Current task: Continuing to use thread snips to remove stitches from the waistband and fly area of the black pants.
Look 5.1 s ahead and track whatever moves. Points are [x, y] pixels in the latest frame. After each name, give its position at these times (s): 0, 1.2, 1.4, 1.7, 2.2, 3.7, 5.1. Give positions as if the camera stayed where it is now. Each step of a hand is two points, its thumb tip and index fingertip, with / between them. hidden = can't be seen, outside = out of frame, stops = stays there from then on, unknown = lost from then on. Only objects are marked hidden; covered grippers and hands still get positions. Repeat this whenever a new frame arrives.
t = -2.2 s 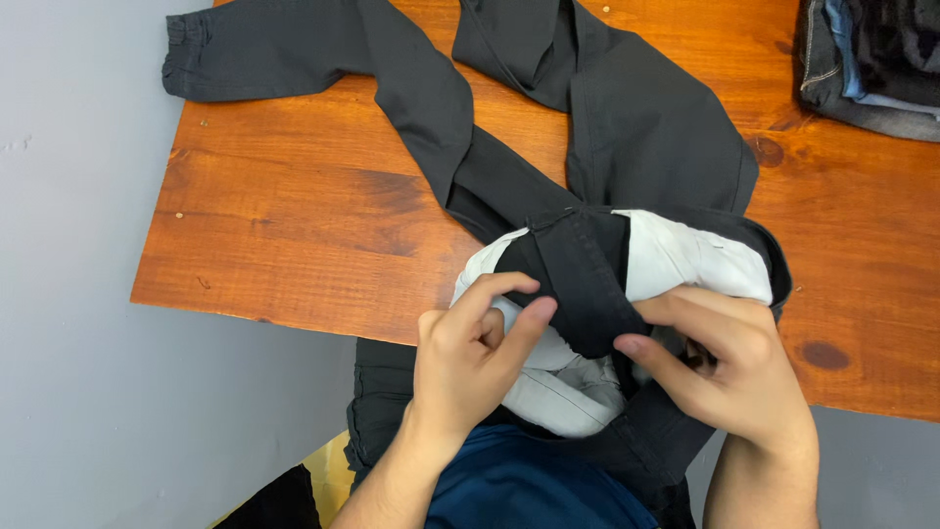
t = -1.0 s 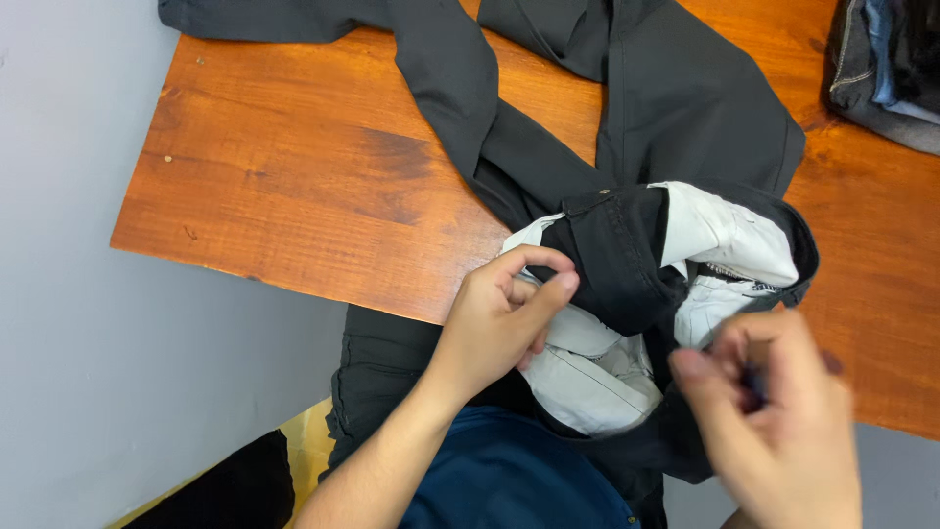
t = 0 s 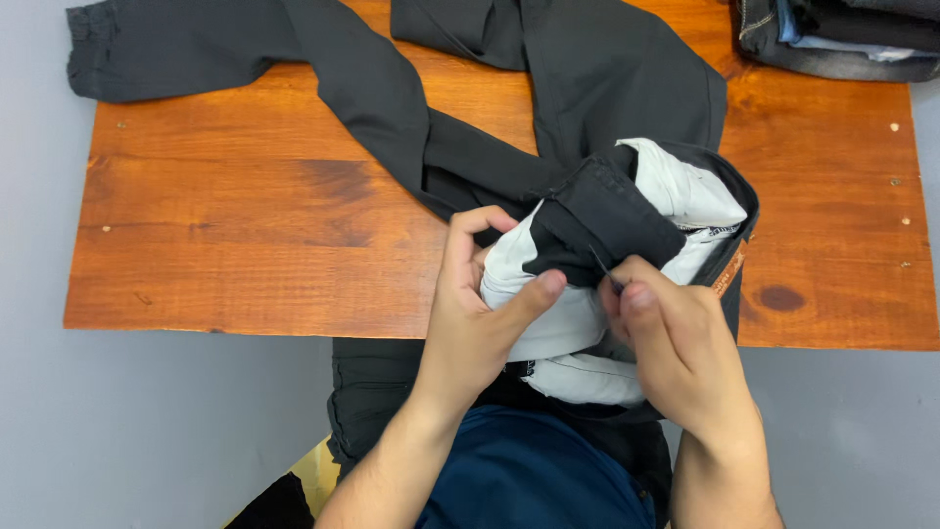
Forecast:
black pants with white pocket lining: [580, 176] [580, 187] [577, 187] [578, 187] [573, 191] stops
blue-handled thread snips: [614, 282] [609, 307] [607, 310] [602, 303] [599, 304] [599, 313] [600, 330]
left hand: [559, 281]/[517, 246] [549, 288]/[510, 233] [548, 289]/[502, 232] [552, 294]/[505, 238] [559, 306]/[506, 244] [562, 324]/[527, 249] [540, 301]/[519, 264]
right hand: [638, 288]/[622, 341] [629, 307]/[636, 365] [629, 312]/[627, 367] [622, 307]/[632, 363] [619, 308]/[644, 371] [616, 316]/[607, 376] [629, 337]/[612, 385]

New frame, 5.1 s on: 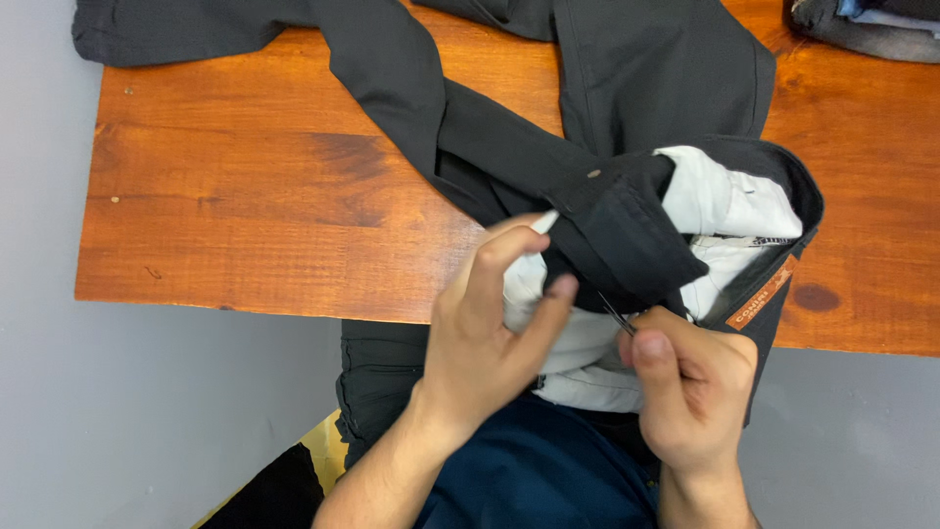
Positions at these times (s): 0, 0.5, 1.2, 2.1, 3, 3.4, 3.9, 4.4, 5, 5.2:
black pants with white pocket lining: [602, 179] [587, 167] [579, 162] [564, 160] [564, 163] [562, 157] [564, 177] stops
blue-handled thread snips: [626, 325] [713, 295] [632, 222] [650, 203] [639, 247] [662, 287] [643, 289] stops
left hand: [563, 292]/[542, 251] [373, 113]/[398, 174] [190, 200]/[175, 138] [550, 261]/[525, 210] [538, 300]/[523, 250] [488, 209]/[457, 148] [547, 256]/[519, 197] [546, 259]/[502, 190] [558, 259]/[540, 189] [574, 259]/[572, 237]
right hand: [658, 335]/[634, 382] [646, 293]/[695, 243] [607, 211]/[603, 239] [599, 174]/[588, 202] [592, 217]/[589, 220] [586, 263]/[574, 259] [563, 257]/[568, 254] [579, 260]/[574, 270] [592, 254]/[585, 277] [591, 257]/[581, 282]

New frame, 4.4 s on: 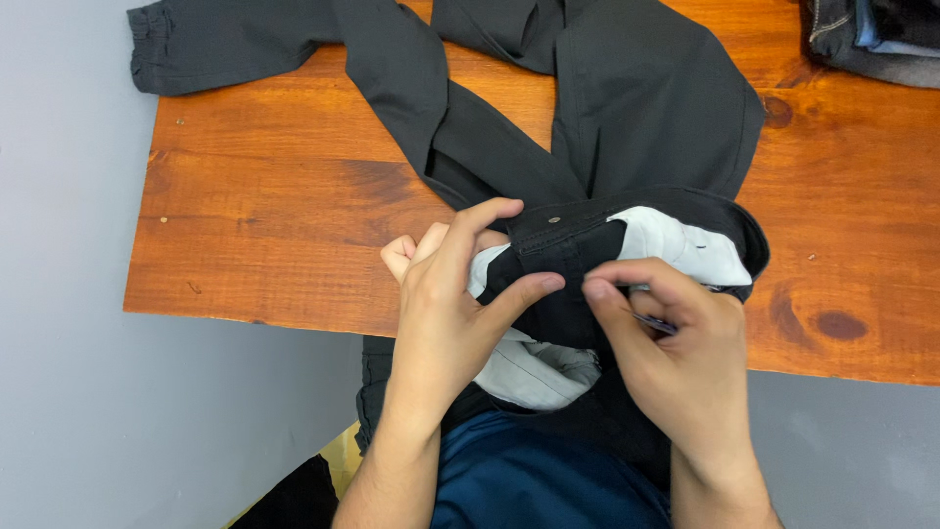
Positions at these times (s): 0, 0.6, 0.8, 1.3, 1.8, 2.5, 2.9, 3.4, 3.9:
black pants with white pocket lining: [579, 213] [578, 213] [582, 212] [583, 206] [580, 221] [584, 213] [603, 191] [603, 203] [593, 214]
blue-handled thread snips: [656, 322] [657, 324] [657, 319] [675, 299] [613, 324] [661, 307] [657, 325] [622, 310] [630, 309]
left hand: [564, 287]/[522, 221] [575, 288]/[559, 221] [591, 288]/[589, 267] [567, 256]/[559, 246] [561, 281]/[556, 257] [581, 285]/[569, 259] [593, 228]/[571, 264] [590, 308]/[577, 182] [567, 282]/[560, 269]
right hand: [596, 288]/[591, 298] [609, 283]/[602, 305] [608, 285]/[598, 309] [649, 310]/[638, 291] [634, 347]/[603, 388] [689, 308]/[630, 342] [687, 333]/[628, 366] [647, 332]/[666, 392] [652, 338]/[665, 391]

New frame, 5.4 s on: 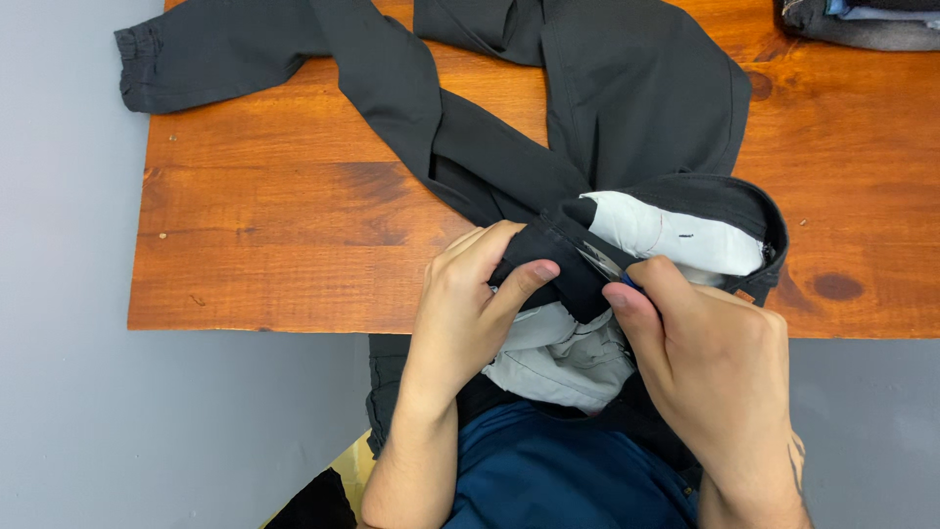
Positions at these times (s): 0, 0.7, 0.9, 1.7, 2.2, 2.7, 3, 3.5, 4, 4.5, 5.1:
blue-handled thread snips: [615, 270] [622, 275] [626, 282] [628, 287] [629, 283] [686, 300] [625, 276] [616, 297] [607, 288] [606, 277] [615, 265]
left hand: [555, 265]/[542, 263] [563, 275]/[541, 276] [566, 280]/[543, 274] [569, 281]/[541, 273] [575, 281]/[546, 273] [575, 288]/[538, 226] [584, 297]/[576, 212] [577, 300]/[568, 196] [576, 289]/[563, 195] [577, 283]/[567, 206] [568, 269]/[559, 199]
right hand: [621, 293]/[647, 315] [637, 296]/[648, 324] [625, 295]/[646, 326] [624, 299]/[645, 326] [626, 296]/[649, 326] [715, 315]/[655, 309] [632, 297]/[627, 296] [592, 313]/[635, 302] [598, 313]/[626, 318] [601, 298]/[623, 313] [631, 290]/[628, 314]

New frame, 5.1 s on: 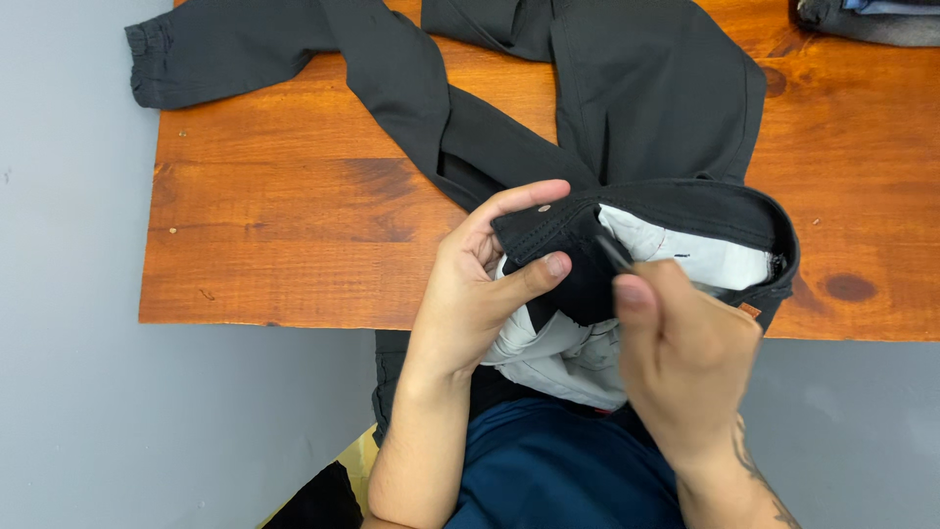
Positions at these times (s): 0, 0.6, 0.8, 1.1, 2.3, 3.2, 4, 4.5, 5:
black pants with white pocket lining: [587, 197] [591, 194] [588, 198] [578, 187] [621, 171] [566, 176] [561, 179] [559, 176] [568, 178]
blue-handled thread snips: [621, 262] [649, 298] [674, 256] [664, 261] [625, 278] [631, 298] [688, 252] [635, 251] [613, 246]
left hand: [574, 265]/[565, 195] [580, 269]/[565, 174] [575, 263]/[564, 166] [511, 175]/[488, 115] [515, 242]/[540, 216] [568, 249]/[548, 241] [569, 267]/[560, 262] [555, 247]/[553, 240] [548, 249]/[545, 239]
right hand: [637, 288]/[634, 312] [591, 258]/[583, 246] [619, 234]/[621, 241] [873, 321]/[871, 300] [580, 266]/[579, 232] [590, 240]/[591, 250] [599, 228]/[603, 231] [640, 268]/[638, 247] [596, 266]/[629, 237]

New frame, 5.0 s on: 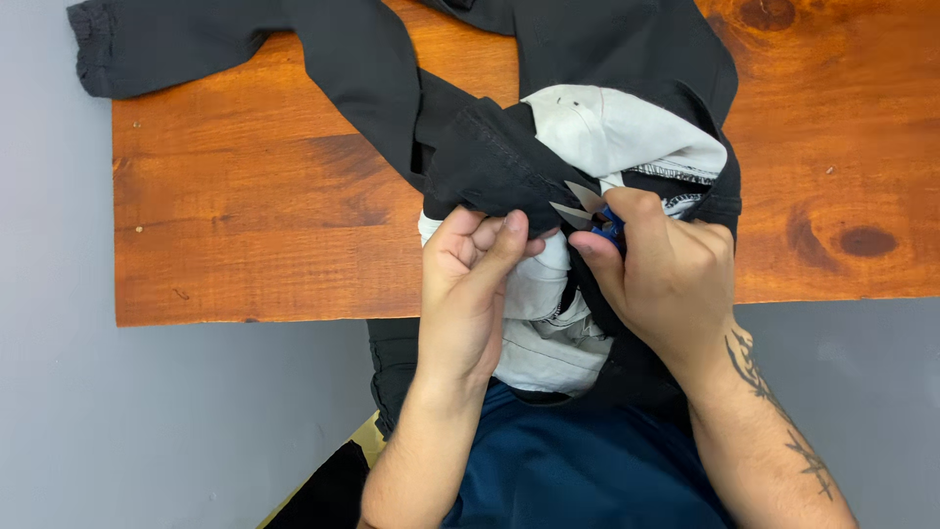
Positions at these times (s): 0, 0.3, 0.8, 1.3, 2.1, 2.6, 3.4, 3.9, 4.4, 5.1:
blue-handled thread snips: [598, 219] [596, 217] [599, 218] [594, 216] [588, 218] [589, 219] [606, 207] [556, 247] [569, 282] [588, 332]
left hand: [524, 229]/[521, 218] [521, 228]/[519, 226] [517, 230]/[510, 230] [515, 230]/[506, 239] [524, 244]/[516, 223] [540, 250]/[533, 225] [541, 251]/[542, 232] [531, 252]/[537, 227] [525, 269]/[529, 281] [500, 236]/[497, 293]
right hand: [579, 243]/[615, 208] [575, 240]/[612, 212] [590, 240]/[608, 221] [579, 240]/[611, 217] [577, 238]/[602, 222] [577, 241]/[604, 220] [593, 235]/[615, 215] [506, 226]/[502, 181] [928, 191]/[903, 215] [617, 246]/[553, 241]

